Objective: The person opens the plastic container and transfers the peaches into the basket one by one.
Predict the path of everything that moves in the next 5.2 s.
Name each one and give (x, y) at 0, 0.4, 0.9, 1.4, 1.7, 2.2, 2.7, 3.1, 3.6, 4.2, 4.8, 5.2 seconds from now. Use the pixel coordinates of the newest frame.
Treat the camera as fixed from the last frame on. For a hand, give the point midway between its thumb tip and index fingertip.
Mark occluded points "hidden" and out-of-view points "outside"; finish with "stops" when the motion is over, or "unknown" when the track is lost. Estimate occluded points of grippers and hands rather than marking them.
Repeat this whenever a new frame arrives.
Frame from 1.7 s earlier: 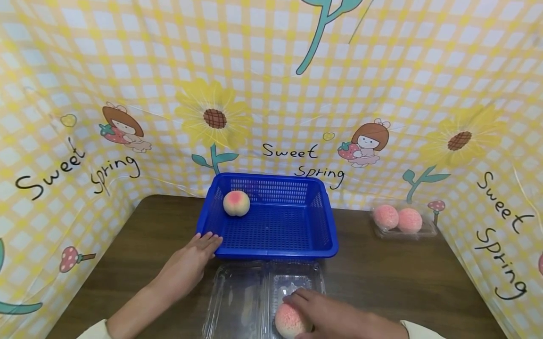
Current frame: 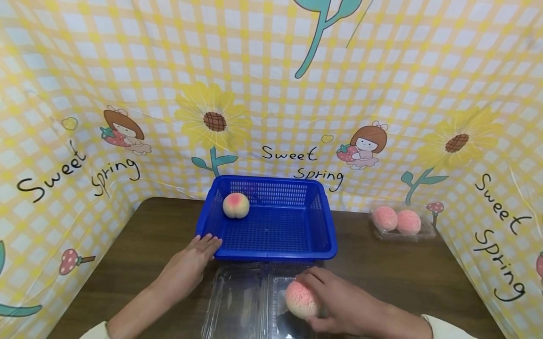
pink and yellow peach: (303, 298) (303, 289) (302, 274) (300, 254) (299, 236) (290, 217) (280, 200) (274, 193) (266, 193) (264, 199) (261, 205) (261, 206)
right hand: (291, 297) (293, 287) (290, 272) (288, 251) (287, 234) (279, 216) (269, 200) (262, 192) (254, 192) (252, 198) (249, 204) (250, 206)

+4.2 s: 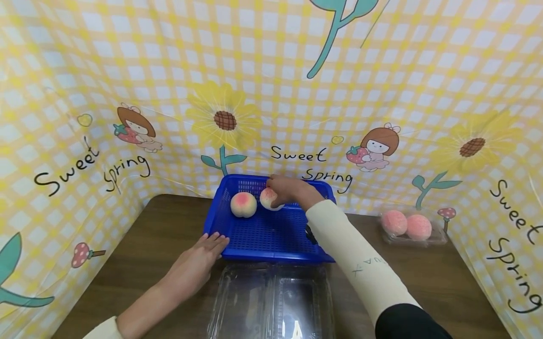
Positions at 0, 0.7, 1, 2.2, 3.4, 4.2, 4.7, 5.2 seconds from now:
clear plastic clamshell container: (272, 306) (272, 306) (272, 306) (272, 306) (273, 306) (228, 301) (194, 296) (173, 295)
right hand: (260, 197) (257, 203) (257, 206) (299, 259) (317, 300) (278, 301) (243, 292) (219, 288)

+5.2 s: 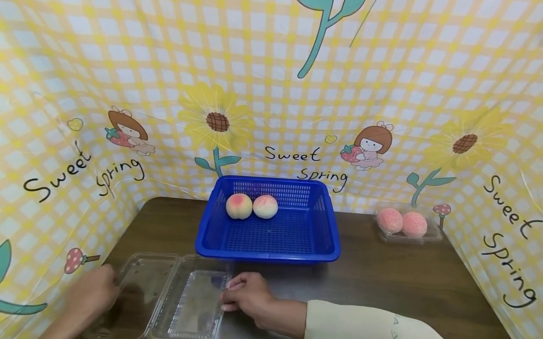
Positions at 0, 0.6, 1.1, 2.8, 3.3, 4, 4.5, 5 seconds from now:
clear plastic clamshell container: (167, 299) (158, 299) stops
clear plastic clamshell container with two peaches: (407, 223) (407, 223) (407, 223) (407, 223) (401, 229) (395, 236) (384, 255) (376, 274)
left hand: (107, 288) (108, 288) (118, 269) (205, 251) (204, 251) (204, 251) (203, 251) (211, 249)
right hand: (214, 290) (206, 289) (223, 299) unknown

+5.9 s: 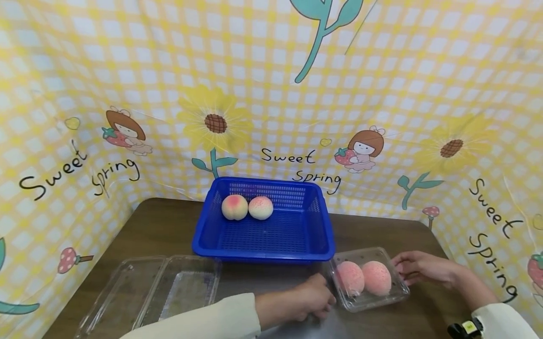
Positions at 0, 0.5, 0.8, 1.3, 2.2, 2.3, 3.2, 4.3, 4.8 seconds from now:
clear plastic clamshell container with two peaches: (367, 279) (364, 281) (363, 285) (342, 300) (294, 297) (292, 297) (288, 294) stops
left hand: (323, 294) (324, 286) (321, 288) (297, 296) (249, 299) (246, 302) (245, 281) (284, 298) (287, 292)
right hand: (383, 265) (382, 273) (382, 282) (367, 297) (320, 296) (317, 294) (314, 290) (317, 308) (314, 306)

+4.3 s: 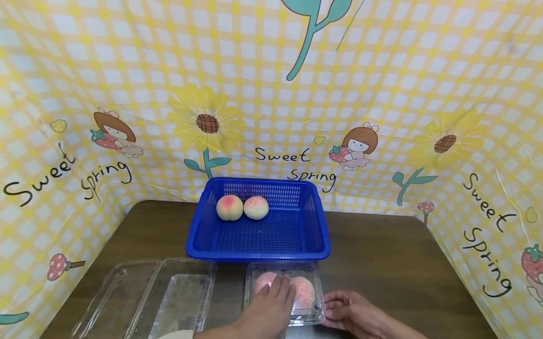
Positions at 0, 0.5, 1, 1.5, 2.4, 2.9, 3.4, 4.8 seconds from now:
clear plastic clamshell container with two peaches: (283, 293) (282, 292) (282, 291) (283, 292) (284, 298) (284, 300) (281, 304) (276, 303)
left hand: (281, 298) (283, 293) (283, 293) (284, 291) (284, 316) (281, 318) (279, 324) (284, 307)
right hand: (313, 308) (311, 306) (311, 305) (310, 307) (312, 300) (313, 297) (312, 296) (298, 322)

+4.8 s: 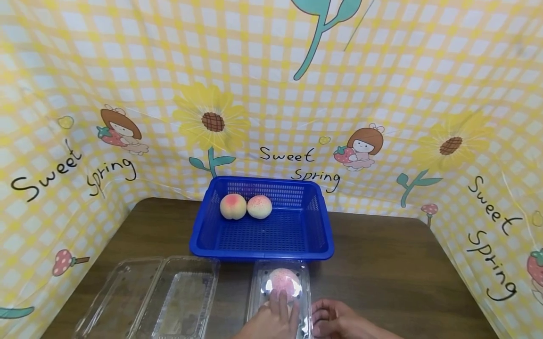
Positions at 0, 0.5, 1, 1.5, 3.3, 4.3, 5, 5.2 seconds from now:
clear plastic clamshell container with two peaches: (280, 302) (280, 303) (279, 303) (282, 304) (292, 308) (289, 304) (283, 304) (282, 304)
left hand: (288, 307) (287, 310) (287, 314) (292, 309) outside outside stops
right hand: (302, 321) (302, 326) (302, 328) (305, 327) (329, 332) (339, 327) (332, 324) (331, 321)

